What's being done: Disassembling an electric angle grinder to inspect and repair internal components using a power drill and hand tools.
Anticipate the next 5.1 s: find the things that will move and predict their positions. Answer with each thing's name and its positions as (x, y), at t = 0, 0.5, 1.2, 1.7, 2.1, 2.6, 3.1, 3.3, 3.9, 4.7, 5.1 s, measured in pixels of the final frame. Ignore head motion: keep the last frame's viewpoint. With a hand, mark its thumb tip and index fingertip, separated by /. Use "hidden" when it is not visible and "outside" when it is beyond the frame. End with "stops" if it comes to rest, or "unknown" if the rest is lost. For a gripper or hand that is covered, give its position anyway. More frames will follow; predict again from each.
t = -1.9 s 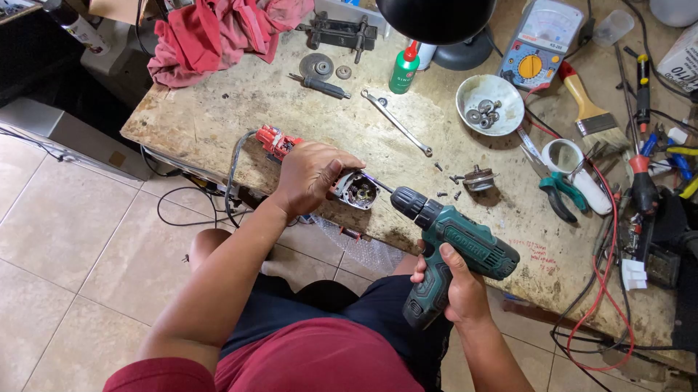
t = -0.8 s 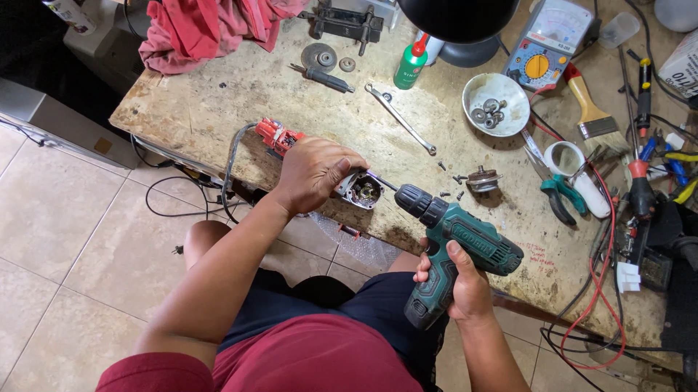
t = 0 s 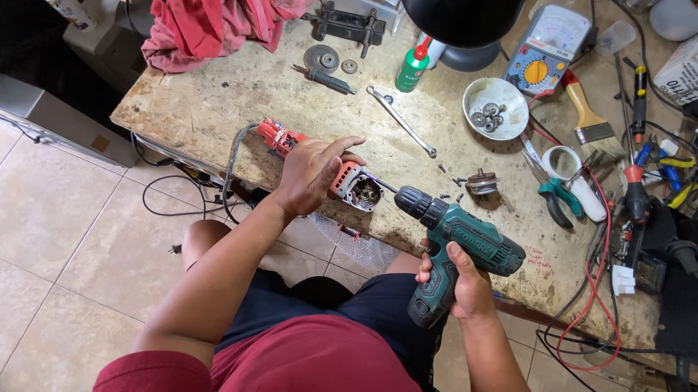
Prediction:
teal cordless drill: (458, 238) (456, 237) (458, 238) (461, 233) (480, 242) (564, 256) (518, 250) (474, 255) (449, 252) (449, 249) (455, 249)
left hand: (338, 161)/(366, 139) (344, 164)/(368, 140) (349, 166)/(369, 145) (369, 165)/(370, 163) (373, 176)/(373, 170) (422, 158)/(422, 154) (371, 124)/(370, 123) (353, 185)/(350, 144) (356, 202)/(351, 152) (344, 200)/(355, 153) (349, 203)/(363, 161)
right hand: (452, 245)/(424, 242) (451, 243)/(423, 242) (455, 240)/(428, 251) (459, 237)/(428, 245) (479, 247)/(443, 249) (562, 259)/(521, 248) (520, 257)/(476, 250) (474, 262)/(433, 257) (449, 259)/(414, 261) (448, 254)/(419, 267) (457, 255)/(421, 264)

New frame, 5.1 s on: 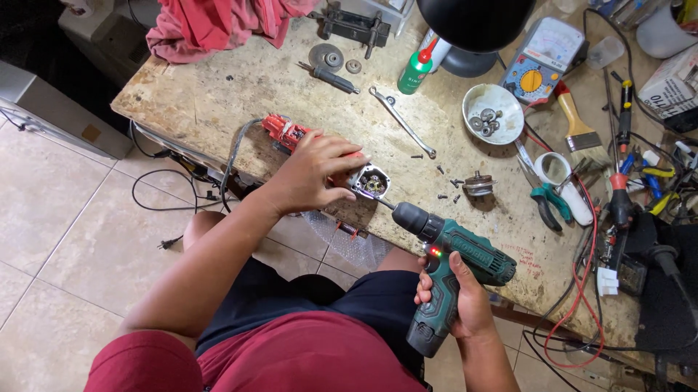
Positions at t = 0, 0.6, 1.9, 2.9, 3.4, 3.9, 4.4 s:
teal cordless drill: (454, 248) (464, 251) (488, 244) (464, 212) (465, 210) (469, 212) (506, 233)
red angle grinder: (326, 157) (327, 155) (335, 142) (340, 133) stops
left hand: (352, 200)/(368, 160) (368, 194)/(366, 189) (350, 200)/(363, 128) (379, 173)/(359, 129) (375, 183)/(361, 128) (380, 170)/(382, 144) (399, 159)/(397, 157)
right hand: (456, 254)/(420, 262) (468, 256)/(430, 261) (489, 251)/(450, 247) (466, 212)/(433, 228) (468, 210)/(440, 227) (471, 214)/(439, 228) (508, 237)/(469, 238)

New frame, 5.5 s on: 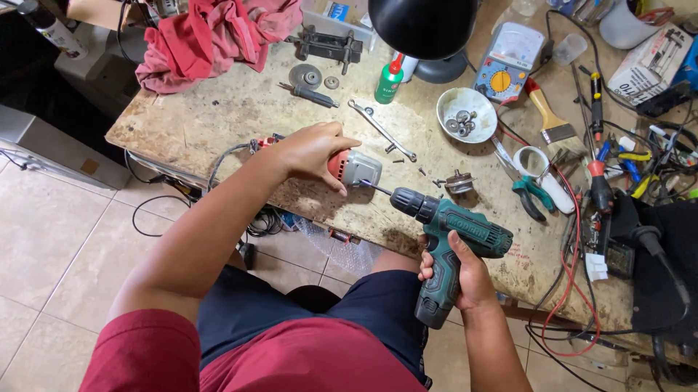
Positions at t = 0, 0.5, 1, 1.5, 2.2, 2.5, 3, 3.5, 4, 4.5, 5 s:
teal cordless drill: (450, 230) (446, 221) (448, 220) (460, 206) (452, 220) (459, 224) (559, 282) (514, 255) (511, 246) stops
red angle grinder: (316, 159) (320, 154) (320, 154) (319, 159) (315, 155) (316, 155) (321, 150) (318, 153) (313, 174) (299, 196) (304, 180)
left hand: (341, 200)/(357, 147) (364, 189)/(356, 140) (362, 185)/(355, 139) (369, 197)/(356, 144) (358, 192)/(364, 149) (361, 185)/(361, 179) (374, 191)/(375, 180) (413, 164)/(403, 135) (328, 213)/(329, 158) (308, 236)/(317, 189) (317, 205)/(324, 167)
right hand: (453, 232)/(420, 240) (448, 223)/(416, 235) (451, 220)/(419, 235) (466, 205)/(443, 228) (455, 221)/(427, 240) (465, 227)/(433, 246) (553, 324)/(568, 266) (537, 287)/(535, 231) (469, 253)/(483, 195) (319, 238)/(337, 197) (335, 211)/(346, 170)

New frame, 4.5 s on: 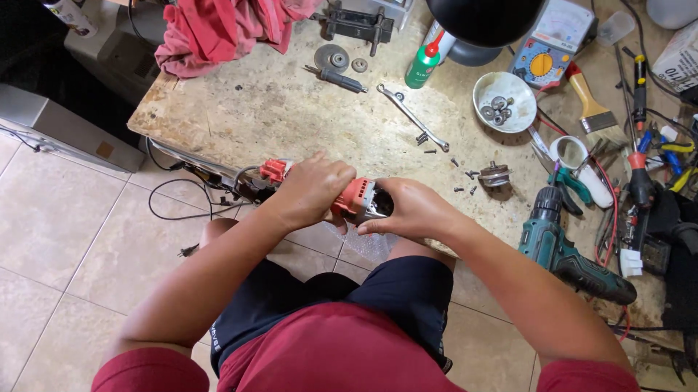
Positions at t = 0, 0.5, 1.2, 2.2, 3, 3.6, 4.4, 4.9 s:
red angle grinder: (330, 188) (334, 171) (334, 172) (337, 175) (337, 177) (334, 175) (338, 174) (342, 171)
left hand: (338, 229)/(349, 181) (348, 198)/(357, 158) (355, 207)/(356, 160) (350, 211)/(354, 162) (350, 211)/(354, 162) (346, 207)/(355, 162) (293, 181)/(282, 130) (291, 177)/(279, 132)
right hand: (356, 234)/(370, 190) (367, 204)/(378, 161) (364, 205)/(377, 164) (370, 206)/(381, 166) (370, 210)/(380, 167) (369, 208)/(381, 167) (368, 211)/(378, 162) (375, 202)/(382, 151)

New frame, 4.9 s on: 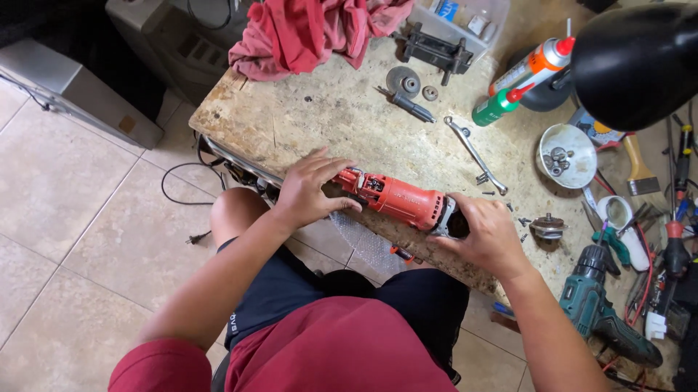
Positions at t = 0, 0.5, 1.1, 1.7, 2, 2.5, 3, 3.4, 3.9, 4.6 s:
red angle grinder: (399, 201) (398, 166) (402, 170) (404, 168) (404, 168) (408, 166) (408, 169) (411, 171) stops
left hand: (360, 208)/(357, 162) (383, 200)/(354, 177) (385, 218)/(357, 170) (340, 145)/(336, 146) (344, 151)/(339, 128) (383, 199)/(376, 161) (384, 199)/(378, 165) (382, 201)/(382, 171) stops
right hand: (433, 240)/(448, 191) (458, 169)/(452, 137) (604, 279)/(628, 262) (694, 303)/outside (658, 231)/(662, 227) (678, 248)/(678, 240) (556, 230)/(555, 212) (401, 229)/(396, 218) (402, 220)/(392, 213) (406, 222)/(397, 214)

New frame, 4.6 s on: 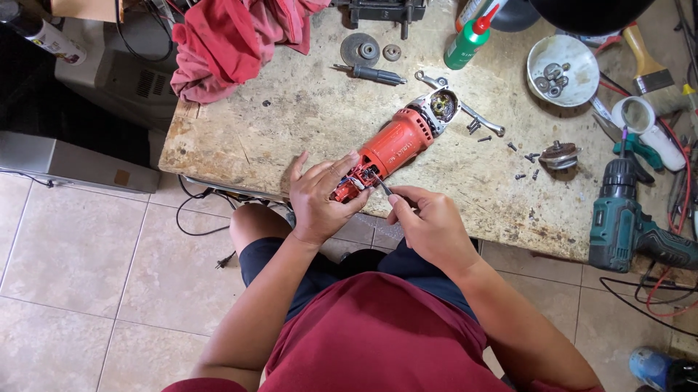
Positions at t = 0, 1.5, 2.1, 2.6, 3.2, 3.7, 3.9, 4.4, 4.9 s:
thin metal hand tool: (393, 195) (393, 196) (386, 192) (376, 188) (370, 190) (377, 195) (405, 173) (394, 175) (392, 172)
left hand: (367, 187)/(358, 158) (367, 187)/(361, 159) (364, 186)/(356, 157) (363, 186)/(355, 153) (364, 183)/(370, 170) (369, 183)/(367, 167) (369, 183)/(349, 147) (370, 186)/(348, 150) (368, 188)/(350, 154)
right hand: (396, 201)/(386, 194) (390, 198)/(384, 190) (384, 198)/(380, 187) (377, 196)/(374, 186) (373, 199)/(368, 197) (376, 210)/(375, 198) (410, 185)/(405, 170) (398, 187)/(395, 178) (399, 180)/(394, 182)

